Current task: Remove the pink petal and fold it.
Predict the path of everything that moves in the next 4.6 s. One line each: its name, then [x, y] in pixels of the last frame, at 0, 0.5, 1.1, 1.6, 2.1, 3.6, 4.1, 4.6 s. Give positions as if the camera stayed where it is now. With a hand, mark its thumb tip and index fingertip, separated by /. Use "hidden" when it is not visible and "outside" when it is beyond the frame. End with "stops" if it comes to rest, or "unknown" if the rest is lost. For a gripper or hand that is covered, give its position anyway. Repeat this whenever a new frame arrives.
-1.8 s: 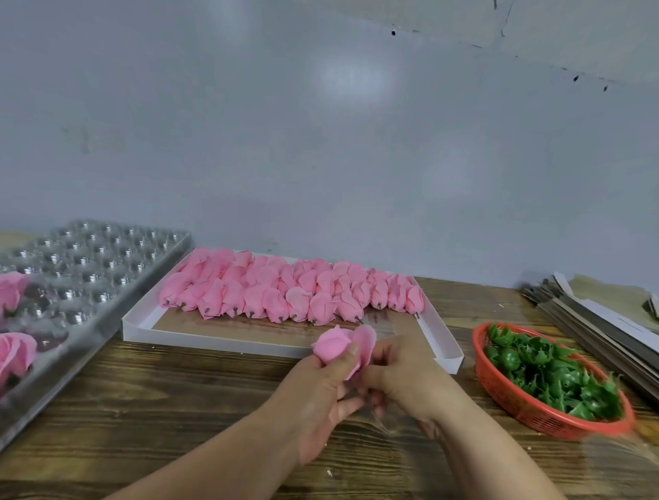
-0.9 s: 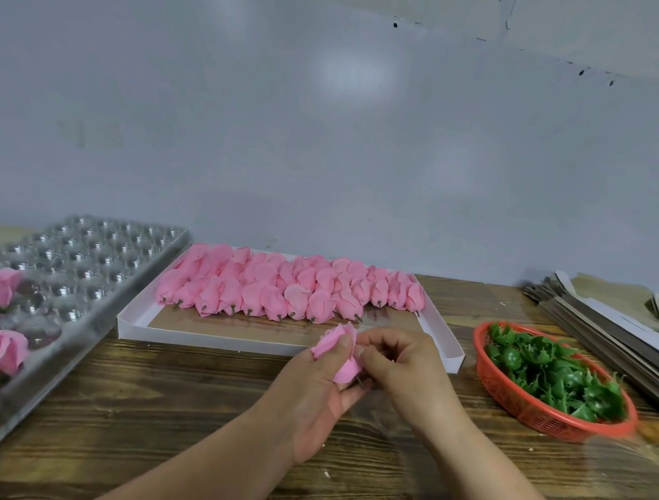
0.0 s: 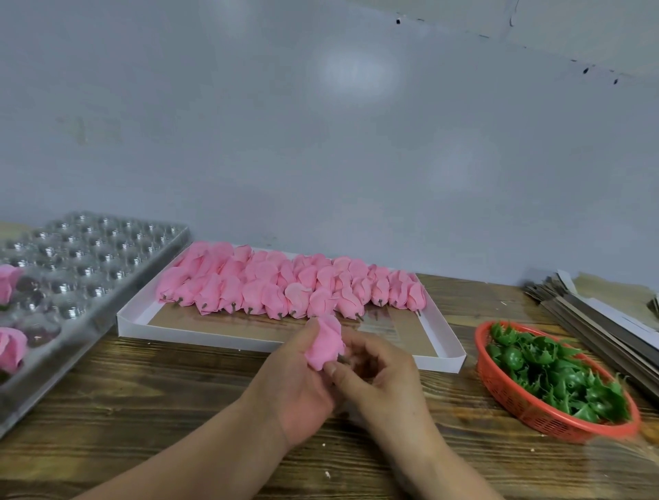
pink artificial rose head: [325, 343] [330, 345] [335, 352] [334, 349] [340, 371] [346, 369] [354, 381] [349, 392]
left hand: [325, 315]/[366, 331] [331, 328]/[349, 333] [338, 333]/[352, 332] [335, 329]/[347, 330] [342, 342]/[363, 350] [356, 389]/[363, 376] [372, 423]/[383, 397] [363, 440]/[361, 417]
right hand: [323, 371]/[322, 329] [336, 358]/[337, 346] [348, 347]/[348, 351] [345, 355]/[352, 330] [338, 380]/[334, 355] [376, 334]/[375, 329] [365, 404]/[340, 360] [346, 402]/[335, 387]

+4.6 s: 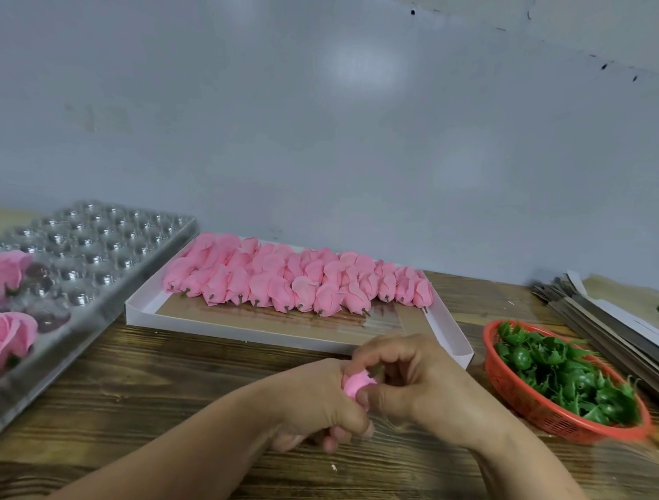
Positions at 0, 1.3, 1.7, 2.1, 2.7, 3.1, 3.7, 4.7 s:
pink artificial rose head: [357, 386] [337, 320] [336, 323] [334, 324] [336, 315] [337, 313] [337, 316] [348, 331]
left hand: [370, 434]/[368, 411] [372, 313]/[382, 305] [375, 317]/[389, 329] [371, 318]/[379, 321] [384, 321]/[394, 332] [389, 326]/[400, 335] [382, 329]/[402, 339] [391, 365]/[394, 331]
right hand: [354, 396]/[343, 380] [337, 349]/[347, 330] [326, 354]/[337, 371] [333, 362]/[337, 358] [328, 364]/[329, 363] [339, 356]/[336, 374] [342, 354]/[338, 373] [384, 316]/[393, 351]

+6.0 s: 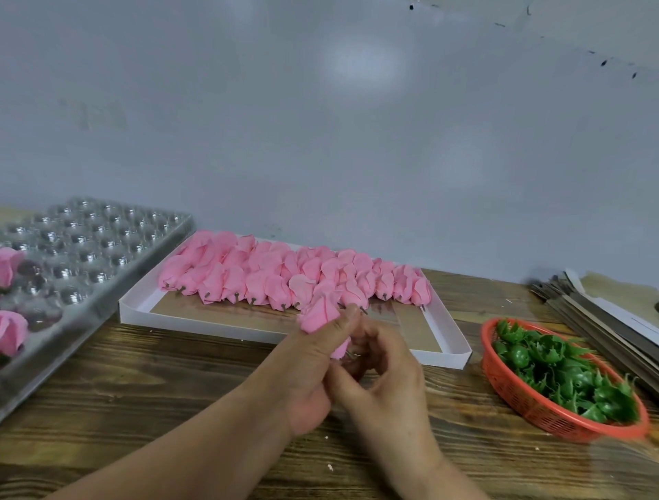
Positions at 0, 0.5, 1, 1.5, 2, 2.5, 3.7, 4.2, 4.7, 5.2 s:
pink artificial rose head: [324, 320] [332, 316] [327, 315] [332, 317] [336, 318] [328, 307] [335, 327] [335, 327] [334, 329] [324, 324]
left hand: [362, 314]/[374, 315] [383, 329]/[390, 327] [363, 307]/[383, 322] [384, 327]/[398, 339] [382, 337]/[408, 346] [382, 325]/[389, 329] [364, 315]/[367, 345] [352, 294]/[377, 311] [363, 311]/[376, 326] [349, 299]/[371, 316]
right hand: [321, 363]/[335, 333] [330, 362]/[330, 348] [319, 368]/[318, 333] [337, 360]/[347, 382] [342, 359]/[331, 378] [364, 347]/[358, 363] [390, 313]/[389, 312] [356, 337]/[355, 340] [359, 329]/[349, 347] [327, 361]/[321, 323]

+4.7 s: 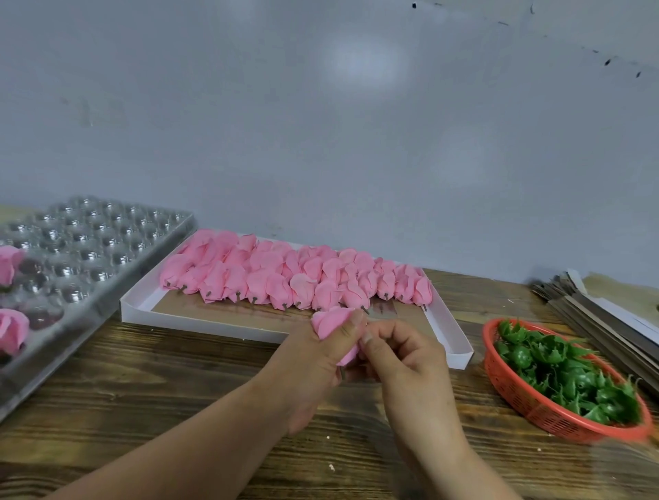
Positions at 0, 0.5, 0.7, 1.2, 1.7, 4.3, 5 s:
pink artificial rose head: [336, 329] [326, 324] [329, 322] [329, 322] [333, 320] [323, 317] [323, 309]
left hand: [365, 311]/[377, 326] [351, 299]/[373, 316] [374, 316]/[387, 327] [362, 307]/[381, 318] [369, 317]/[384, 299] [365, 327]/[371, 325] [359, 306]/[345, 341]
right hand: [360, 329]/[351, 347] [329, 361]/[323, 322] [333, 363]/[329, 349] [324, 361]/[335, 344] [329, 365]/[335, 325] [339, 352]/[339, 331] [522, 385]/[533, 396]

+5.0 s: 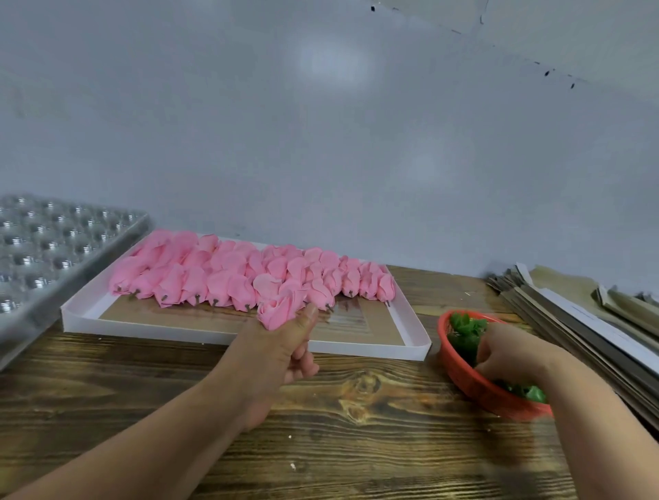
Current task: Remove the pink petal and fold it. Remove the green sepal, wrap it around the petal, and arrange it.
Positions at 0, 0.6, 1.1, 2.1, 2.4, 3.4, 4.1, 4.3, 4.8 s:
pink artificial rose head: [281, 309] [273, 307] [278, 307] [279, 309] [279, 309] [262, 305] [272, 311] [273, 313] [285, 329]
green plastic sepal: hidden hidden hidden [517, 328] [513, 312] [317, 339] [308, 334] [303, 339] hidden
left hand: [317, 305]/[304, 340] [307, 300]/[300, 325] [311, 306]/[304, 322] [311, 306]/[301, 333] [313, 308]/[303, 328] [280, 278]/[321, 296] [291, 285]/[329, 298] [294, 291]/[325, 293] [324, 327]/[329, 308]
right hand: [474, 372]/[484, 382] [486, 338]/[502, 355] [486, 372]/[480, 370] [538, 330]/[514, 318] [500, 320]/[505, 302] [308, 360]/[313, 300] [298, 353]/[293, 313] [294, 363]/[284, 324] [296, 361]/[280, 344]

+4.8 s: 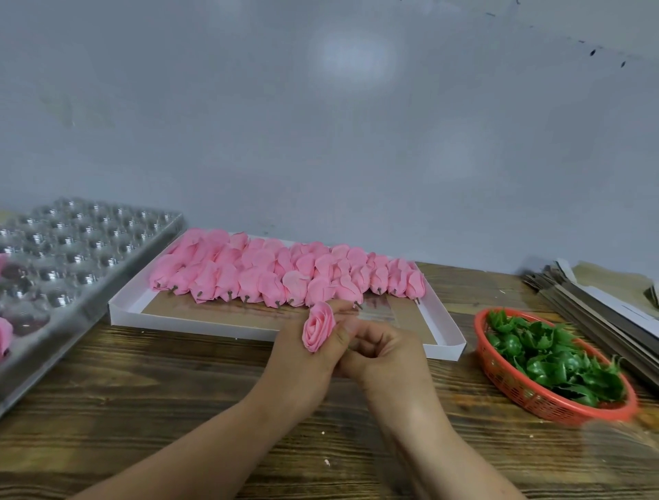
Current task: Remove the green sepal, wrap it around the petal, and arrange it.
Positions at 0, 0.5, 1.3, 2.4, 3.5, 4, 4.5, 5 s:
pink artificial rose head: [318, 326] [315, 320] [339, 312] [326, 320] [333, 308] [303, 307] [310, 315] [312, 309]
green plastic sepal: hidden hidden [366, 320] [344, 332] hidden [326, 335] [339, 345] [330, 343]
left hand: [358, 324]/[362, 305] [352, 309]/[368, 293] [341, 300]/[356, 315] [324, 307]/[334, 323] [377, 304]/[382, 318] [342, 294]/[369, 311] [361, 320]/[377, 320] [348, 304]/[367, 320]
right hand: [329, 358]/[313, 340] [330, 353]/[323, 319] [346, 330]/[345, 303] [333, 341]/[332, 315] [341, 323]/[335, 327] [322, 352]/[332, 318] [325, 356]/[323, 336] [313, 361]/[317, 345]

